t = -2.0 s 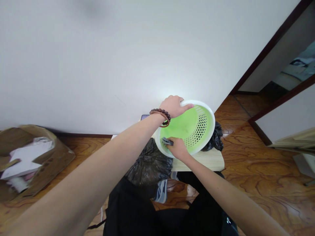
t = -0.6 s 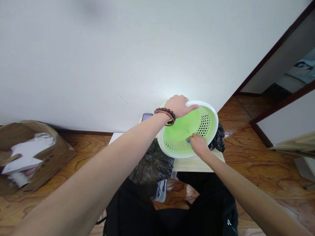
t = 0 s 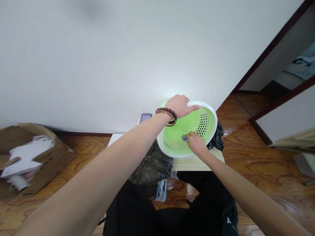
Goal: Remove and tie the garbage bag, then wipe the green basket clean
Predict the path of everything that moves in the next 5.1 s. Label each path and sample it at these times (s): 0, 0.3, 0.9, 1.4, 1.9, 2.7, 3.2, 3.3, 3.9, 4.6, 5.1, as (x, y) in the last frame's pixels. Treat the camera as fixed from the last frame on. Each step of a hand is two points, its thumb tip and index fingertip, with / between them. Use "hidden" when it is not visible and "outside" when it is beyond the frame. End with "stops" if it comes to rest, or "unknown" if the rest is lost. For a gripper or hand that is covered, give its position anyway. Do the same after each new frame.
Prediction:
small gray cloth: (185, 138) (174, 146) (180, 144) (180, 146) (167, 143) (165, 144) (181, 146) (186, 142) (173, 142) (175, 143) (191, 133)
left hand: (201, 107)/(187, 108) (200, 107)/(186, 108) (198, 107)/(186, 108) (197, 107)/(186, 107) (197, 107)/(185, 108) (201, 113)/(187, 112) (200, 110)/(185, 110) (198, 104)/(183, 107) (195, 101)/(181, 105) (198, 103)/(185, 107) (200, 106)/(187, 107)
right hand: (189, 141)/(185, 139) (178, 148)/(175, 144) (183, 146)/(180, 143) (185, 148)/(180, 146) (169, 147)/(165, 143) (167, 148)/(166, 148) (186, 148)/(182, 144) (191, 144)/(187, 142) (176, 145)/(173, 141) (180, 145)/(176, 142) (193, 133)/(191, 133)

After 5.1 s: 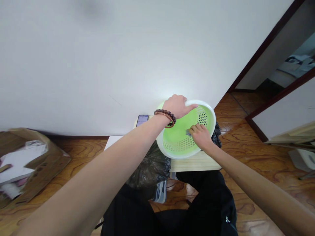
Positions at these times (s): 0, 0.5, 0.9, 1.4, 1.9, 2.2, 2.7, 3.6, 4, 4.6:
small gray cloth: (189, 132) (170, 147) (192, 136) (170, 148) (190, 137) (170, 145) (189, 140) (191, 134) (186, 131) (167, 144)
right hand: (192, 133)/(189, 133) (174, 151)/(170, 146) (193, 138)/(191, 138) (174, 150)/(169, 146) (194, 139)/(192, 139) (172, 149)/(169, 145) (192, 139)/(190, 141) (193, 135)/(191, 137) (189, 131)/(187, 132) (172, 146)/(168, 143)

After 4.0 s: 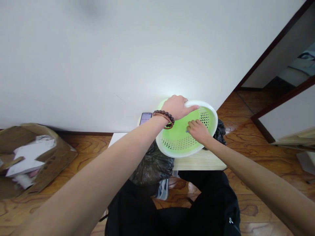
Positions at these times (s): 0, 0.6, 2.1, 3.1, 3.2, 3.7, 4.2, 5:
small gray cloth: (188, 130) (169, 143) (169, 146) (186, 140) (184, 138) (174, 143) (169, 141) (167, 142)
right hand: (191, 130)/(189, 131) (173, 145)/(170, 142) (174, 148)/(170, 146) (189, 140)/(187, 140) (188, 140)/(186, 139) (180, 145)/(176, 145) (175, 142)/(172, 139) (171, 144)/(168, 142)

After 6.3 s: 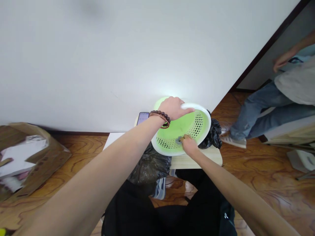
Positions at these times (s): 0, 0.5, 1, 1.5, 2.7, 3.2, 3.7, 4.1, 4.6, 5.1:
small gray cloth: (179, 140) (178, 142) (160, 141) (176, 143) (184, 140) (170, 142) (186, 136) (171, 142) (171, 142) (183, 138)
left hand: (196, 109)/(183, 109) (196, 109)/(183, 110) (195, 111)/(183, 111) (196, 111)/(184, 110) (181, 103)/(190, 93) (178, 107)/(181, 104) (180, 107)/(183, 103) stops
right hand: (183, 142)/(180, 141) (182, 144)/(179, 145) (164, 146)/(160, 144) (180, 145)/(176, 143) (190, 140)/(188, 140) (175, 144)/(171, 141) (189, 137)/(187, 137) (176, 144)/(173, 143) (176, 143)/(171, 141) (186, 139)/(183, 138)

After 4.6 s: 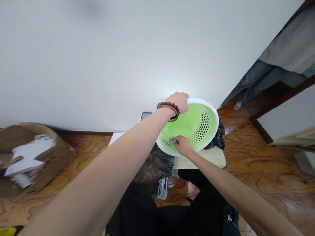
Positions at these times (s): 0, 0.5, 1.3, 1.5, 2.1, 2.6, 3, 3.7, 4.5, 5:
small gray cloth: (174, 141) (186, 137) (180, 139) (169, 140) (175, 141) (184, 138) stops
right hand: (179, 143)/(174, 140) (189, 138)/(186, 138) (185, 140)/(181, 139) (173, 142)/(170, 141) (180, 142)/(177, 141) (187, 138)/(185, 138) stops

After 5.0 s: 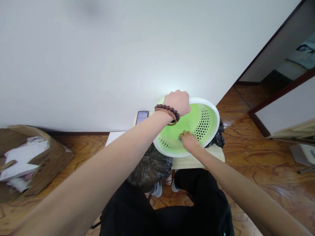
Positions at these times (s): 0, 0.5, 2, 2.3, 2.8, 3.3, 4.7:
small gray cloth: (181, 138) (181, 137) (177, 140) (176, 140) (183, 138) (177, 143) (181, 137)
right hand: (185, 138)/(182, 137) (184, 138)/(182, 137) (182, 142)/(179, 141) (179, 142)/(177, 141) (188, 139)/(185, 137) (182, 143)/(179, 143) (186, 140)/(182, 138)

